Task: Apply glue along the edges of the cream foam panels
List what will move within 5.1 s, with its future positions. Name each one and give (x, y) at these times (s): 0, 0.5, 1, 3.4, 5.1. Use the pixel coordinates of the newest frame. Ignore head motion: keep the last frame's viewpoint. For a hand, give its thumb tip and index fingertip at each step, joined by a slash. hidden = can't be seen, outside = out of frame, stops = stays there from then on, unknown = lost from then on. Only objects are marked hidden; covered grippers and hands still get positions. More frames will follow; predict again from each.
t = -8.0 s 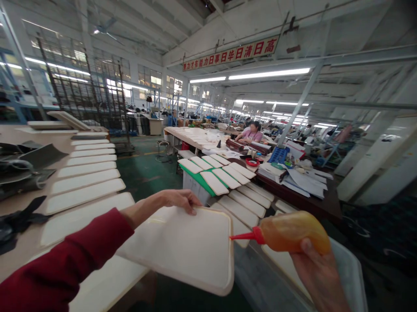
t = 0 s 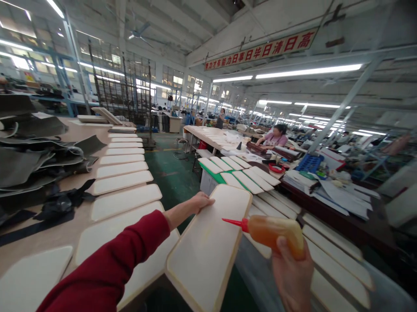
cream foam panel: (210, 244) (208, 238) (213, 233) (254, 256) hidden
left hand: (221, 201)/(213, 204) (222, 196)/(215, 200) (230, 197)/(221, 200) (241, 258)/(232, 256) unknown
right hand: (281, 232)/(290, 225) (279, 235)/(291, 227) (279, 244)/(289, 234) unknown

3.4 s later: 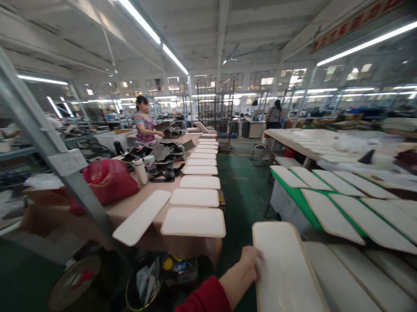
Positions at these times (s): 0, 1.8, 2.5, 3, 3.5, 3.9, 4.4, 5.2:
cream foam panel: (285, 270) hidden hidden outside hidden hidden hidden hidden

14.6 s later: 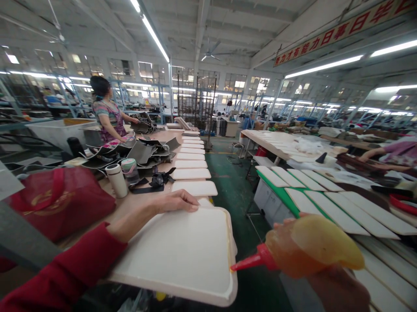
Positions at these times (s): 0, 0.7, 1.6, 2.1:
glue squeeze bottle with red nozzle: (308, 247) hidden (281, 225) (264, 220)
cream foam panel: (176, 251) (176, 243) (178, 243) (170, 245)
left hand: (202, 210)/(200, 221) (192, 201)/(193, 207) (187, 198)/(186, 203) (180, 198)/(180, 202)

